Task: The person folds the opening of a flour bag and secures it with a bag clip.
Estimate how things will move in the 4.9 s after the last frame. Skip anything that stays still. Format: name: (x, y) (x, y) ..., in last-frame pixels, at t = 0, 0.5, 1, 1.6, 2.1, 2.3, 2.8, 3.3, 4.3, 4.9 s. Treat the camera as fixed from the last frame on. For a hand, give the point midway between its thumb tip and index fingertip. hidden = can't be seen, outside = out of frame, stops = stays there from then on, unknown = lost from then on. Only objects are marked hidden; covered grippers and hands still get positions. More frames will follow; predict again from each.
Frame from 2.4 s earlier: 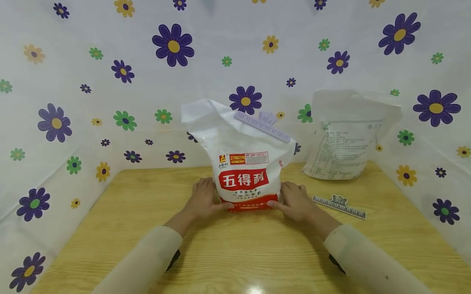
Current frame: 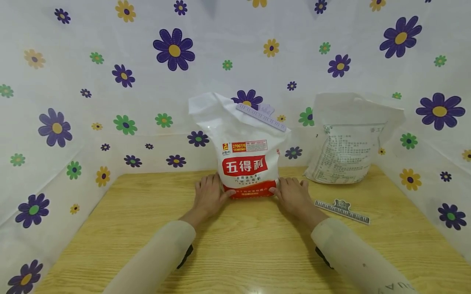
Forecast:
white flour bag with red label and purple clip: (244, 150) (245, 146) (243, 144) (245, 140) (256, 127) stops
left hand: (221, 179) (221, 176) (220, 175) (221, 173) (217, 168) (217, 161) (230, 142) (257, 132) (311, 101) (306, 111)
right hand: (265, 182) (265, 179) (264, 178) (264, 176) (269, 177) (277, 178) (296, 164) (328, 130) (372, 105) (375, 99)

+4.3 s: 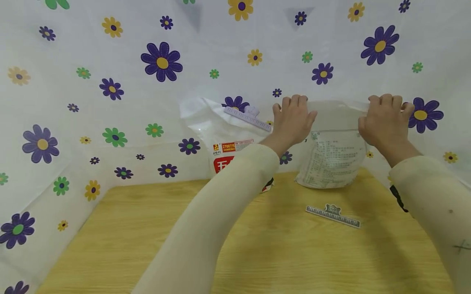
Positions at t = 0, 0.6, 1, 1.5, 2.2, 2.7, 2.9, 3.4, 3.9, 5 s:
white flour bag with green print: (335, 145) (337, 146) (337, 145) (336, 148) (324, 153) (313, 158) (305, 160) (295, 164) (278, 171) (229, 181)
left hand: (298, 108) (294, 118) (294, 118) (290, 118) (275, 121) (259, 126) (251, 126) (248, 128) (221, 126) (182, 126)
right hand: (356, 111) (358, 105) (359, 101) (352, 102) (335, 104) (321, 107) (314, 108) (312, 109) (291, 111) (254, 124)

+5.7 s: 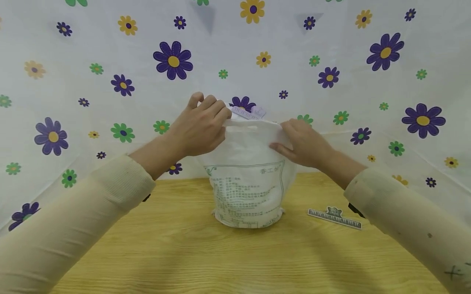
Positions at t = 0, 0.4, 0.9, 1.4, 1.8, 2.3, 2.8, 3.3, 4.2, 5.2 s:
dark gray bag clip: (334, 217) (334, 217) (334, 217) (334, 217) (334, 217) (334, 217) (334, 217) (334, 217) (334, 217) (325, 209)
left hand: (218, 123) (222, 126) (247, 130) (240, 143) (237, 141) (242, 142) (241, 143) stops
right hand: (265, 140) (263, 145) (258, 154) (258, 142) (255, 152) (258, 154) (271, 154) (295, 163) (313, 191) (313, 199)

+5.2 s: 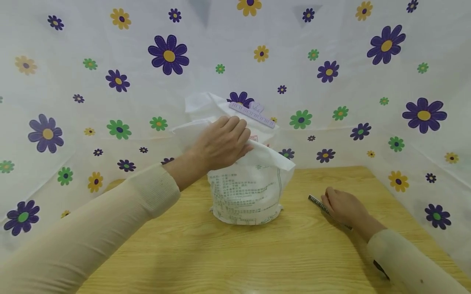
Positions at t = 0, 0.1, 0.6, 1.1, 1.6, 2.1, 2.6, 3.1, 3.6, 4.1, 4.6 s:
dark gray bag clip: (322, 207) (321, 205) (318, 180) (314, 169) (297, 170) (276, 161) (265, 155) (265, 150) (262, 147) stops
right hand: (312, 196) (313, 194) (311, 169) (304, 153) (287, 154) (266, 144) (257, 137) (252, 129) (254, 130) (274, 132) (295, 132)

